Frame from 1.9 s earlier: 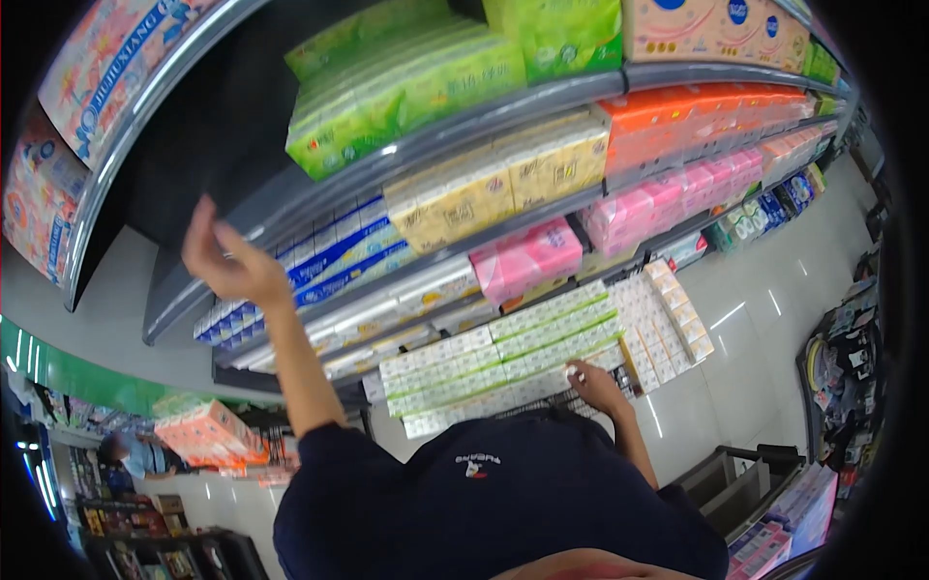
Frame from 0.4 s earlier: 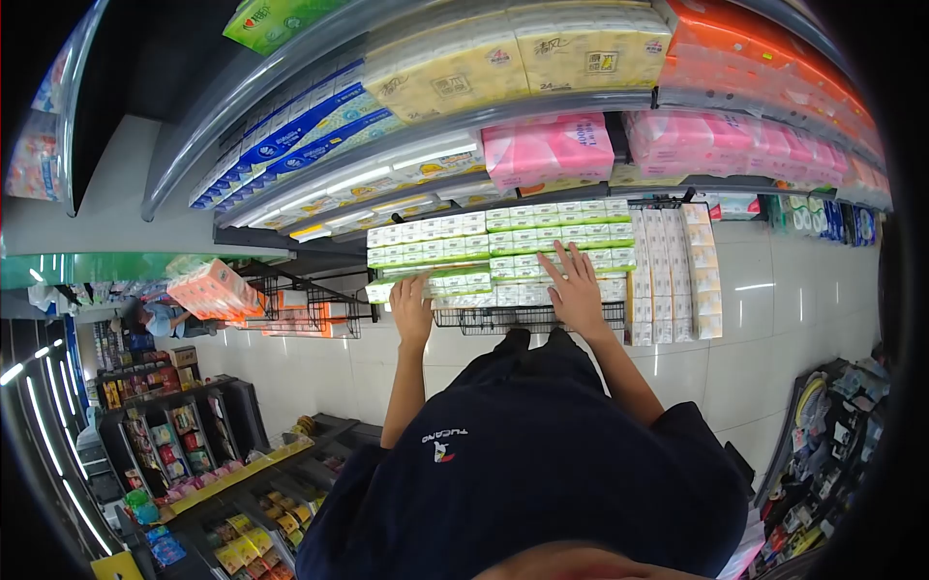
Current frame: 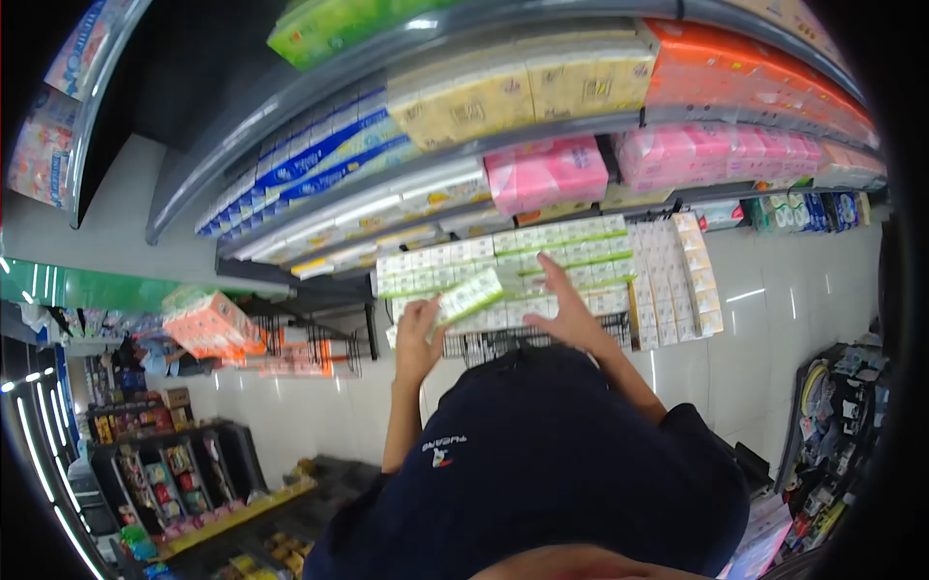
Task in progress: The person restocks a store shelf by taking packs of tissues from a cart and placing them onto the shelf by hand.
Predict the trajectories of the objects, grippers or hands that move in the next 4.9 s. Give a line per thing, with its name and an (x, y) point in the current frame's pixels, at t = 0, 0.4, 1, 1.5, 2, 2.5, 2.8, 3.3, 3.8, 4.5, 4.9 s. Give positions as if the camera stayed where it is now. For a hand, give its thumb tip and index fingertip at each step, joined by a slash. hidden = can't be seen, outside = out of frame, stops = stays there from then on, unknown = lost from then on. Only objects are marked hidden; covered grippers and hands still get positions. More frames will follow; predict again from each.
long green tissue pack: (450, 304) (492, 271) (381, 7) outside outside outside outside outside outside outside outside
left hand: (444, 330)/(436, 301) (453, 288)/(433, 236) (203, 67)/(204, 46) outside outside outside outside outside outside outside outside
right hand: (528, 317)/(535, 263) (545, 302)/(559, 261) (611, 302)/(657, 230) (597, 306)/(627, 264) (601, 297)/(635, 259) (585, 283)/(613, 245) (584, 285)/(612, 248) (581, 289)/(607, 250) (576, 285)/(599, 248) (598, 293)/(619, 259) (615, 303)/(635, 272)

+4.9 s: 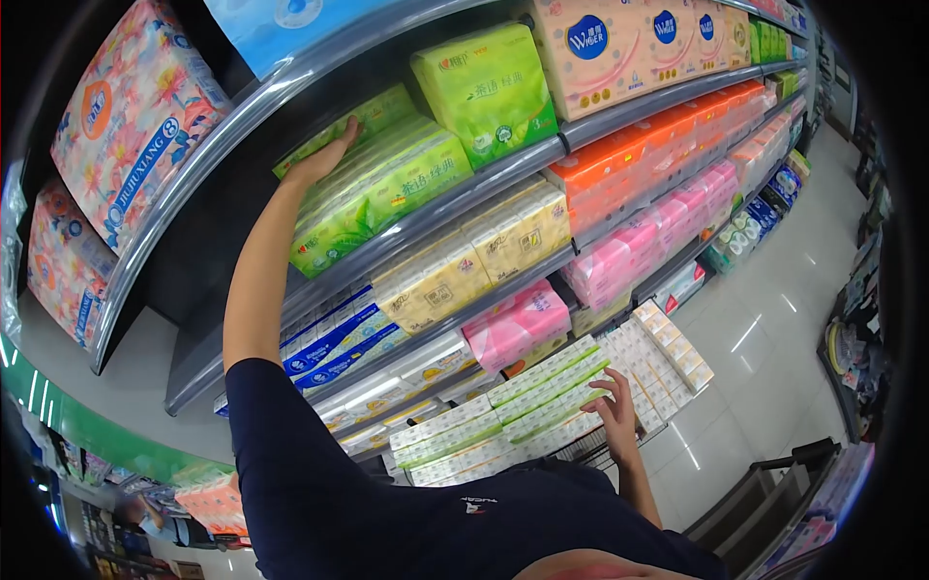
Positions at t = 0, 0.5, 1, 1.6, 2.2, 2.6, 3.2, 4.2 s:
long green tissue pack: (345, 129) (322, 154) (322, 154) (322, 154) (322, 154) (322, 154) hidden hidden
long green tissue pack: (447, 439) (447, 439) (447, 439) (453, 444) (431, 461) (480, 438) (312, 163) (346, 138)
left hand: (361, 125)/(358, 132) (349, 385)/(346, 367) (459, 484)/(428, 466) (438, 472)/(420, 454) (403, 496)/(389, 481) (460, 482)/(449, 459) (274, 215)/(249, 198) (314, 174)/(284, 169)
right hand: (596, 402)/(605, 371) (601, 398)/(604, 371) (529, 414)/(521, 392) (536, 431)/(518, 409) (522, 438)/(508, 405) (489, 445)/(482, 409) (546, 418)/(544, 378) (572, 410)/(566, 388)

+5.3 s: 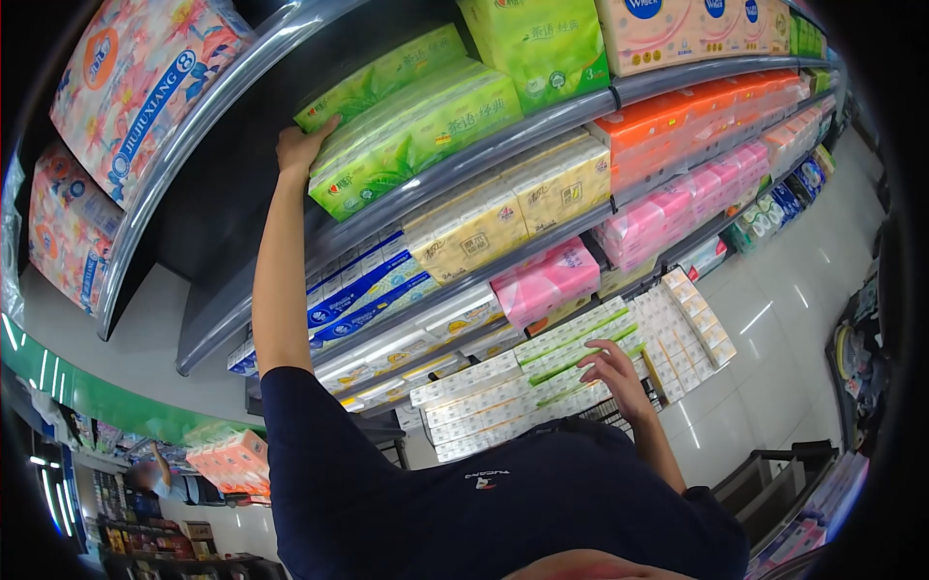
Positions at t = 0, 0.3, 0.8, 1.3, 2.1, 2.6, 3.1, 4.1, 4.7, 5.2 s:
long green tissue pack: (377, 77) (371, 81) (368, 100) (368, 100) hidden hidden hidden hidden hidden hidden
long green tissue pack: (579, 373) (579, 373) (579, 373) (585, 373) (342, 100) (372, 89) (380, 79) (381, 80) (381, 80) (384, 95)
left hand: (340, 121)/(315, 138) (335, 124)/(321, 139) (543, 385)/(537, 364) (552, 404)/(546, 382) (245, 175)/(237, 163) (325, 129)/(309, 130) (336, 114)/(318, 121) (426, 76)/(403, 34) (426, 68)/(396, 27) (544, 363)/(546, 347)
right hand: (596, 364)/(587, 348) (600, 369)/(591, 352) (606, 391)/(599, 355) (622, 375)/(637, 333) (641, 381)/(648, 363) (640, 391)/(646, 375) (642, 393)/(646, 379) (642, 398)/(646, 383) (640, 396)/(643, 382) (631, 378)/(628, 370)

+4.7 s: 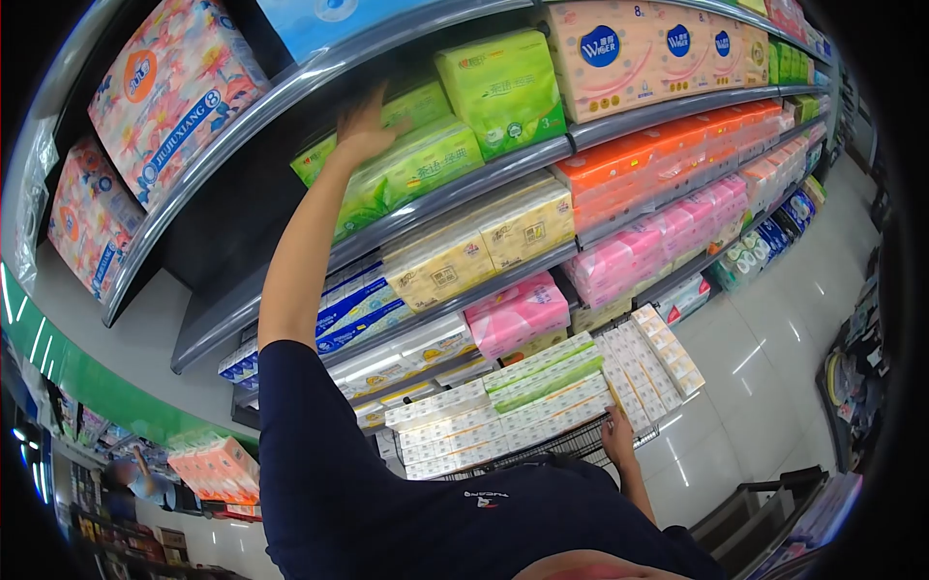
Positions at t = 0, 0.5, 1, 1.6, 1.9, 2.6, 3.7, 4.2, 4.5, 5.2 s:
long green tissue pack: (546, 380) (546, 380) (553, 388) (542, 388) (453, 270) (357, 149) (372, 135) (365, 147) stops
long green tissue pack: (537, 361) (537, 361) (537, 361) (537, 361) (537, 361) (537, 361) (537, 361) (537, 361) (545, 364) (487, 361)
left hand: (406, 119)/(384, 82) (503, 386)/(504, 370) (515, 420)/(515, 398) (505, 427)/(485, 386) (399, 330)/(367, 314) (307, 188)/(288, 184) (332, 172)/(299, 170) (511, 378)/(500, 357) (513, 390)/(503, 368) (430, 380)/(388, 340)
right hand: (604, 424)/(608, 411) (593, 406)/(591, 398) (572, 407)/(568, 395) (595, 368)/(607, 349) (591, 359)/(604, 316) (586, 385)/(583, 366) (569, 391)/(563, 381) (589, 402)/(583, 393) (582, 402)/(578, 395) (614, 342)/(584, 323)

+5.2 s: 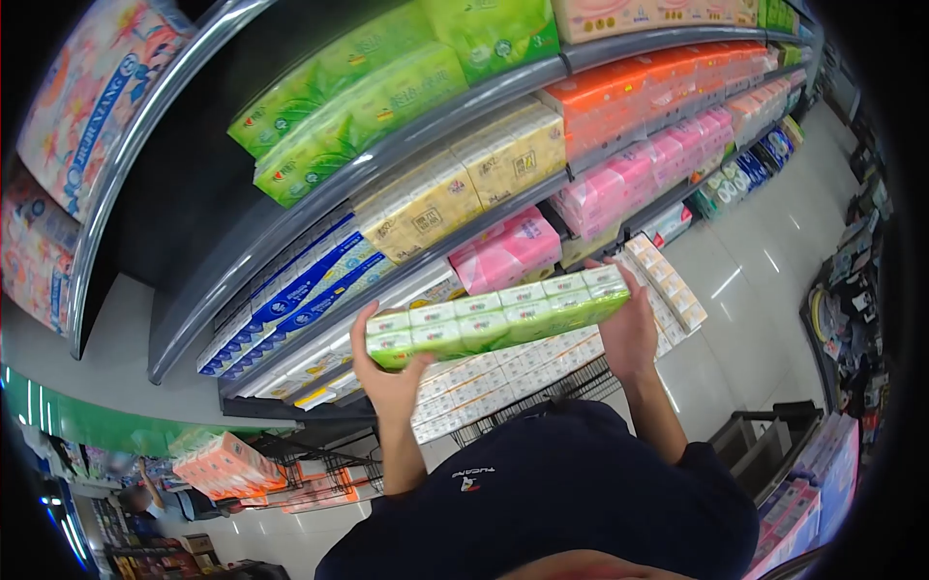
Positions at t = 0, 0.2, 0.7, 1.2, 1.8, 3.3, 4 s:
long green tissue pack: (498, 318) (419, 287) (316, 89) (332, 77) (331, 77) (323, 122) (323, 122)
left hand: (436, 350)/(378, 309) (302, 342)/(246, 302) (273, 137)/(226, 145) (295, 124)/(259, 129) (296, 131)/(265, 133) outside unknown
right hand: (639, 287)/(601, 264) (641, 300)/(609, 250) (612, 323)/(582, 306) (621, 323)/(592, 312) (620, 325)/(593, 318) (772, 547)/(747, 536) (794, 552)/(793, 522)

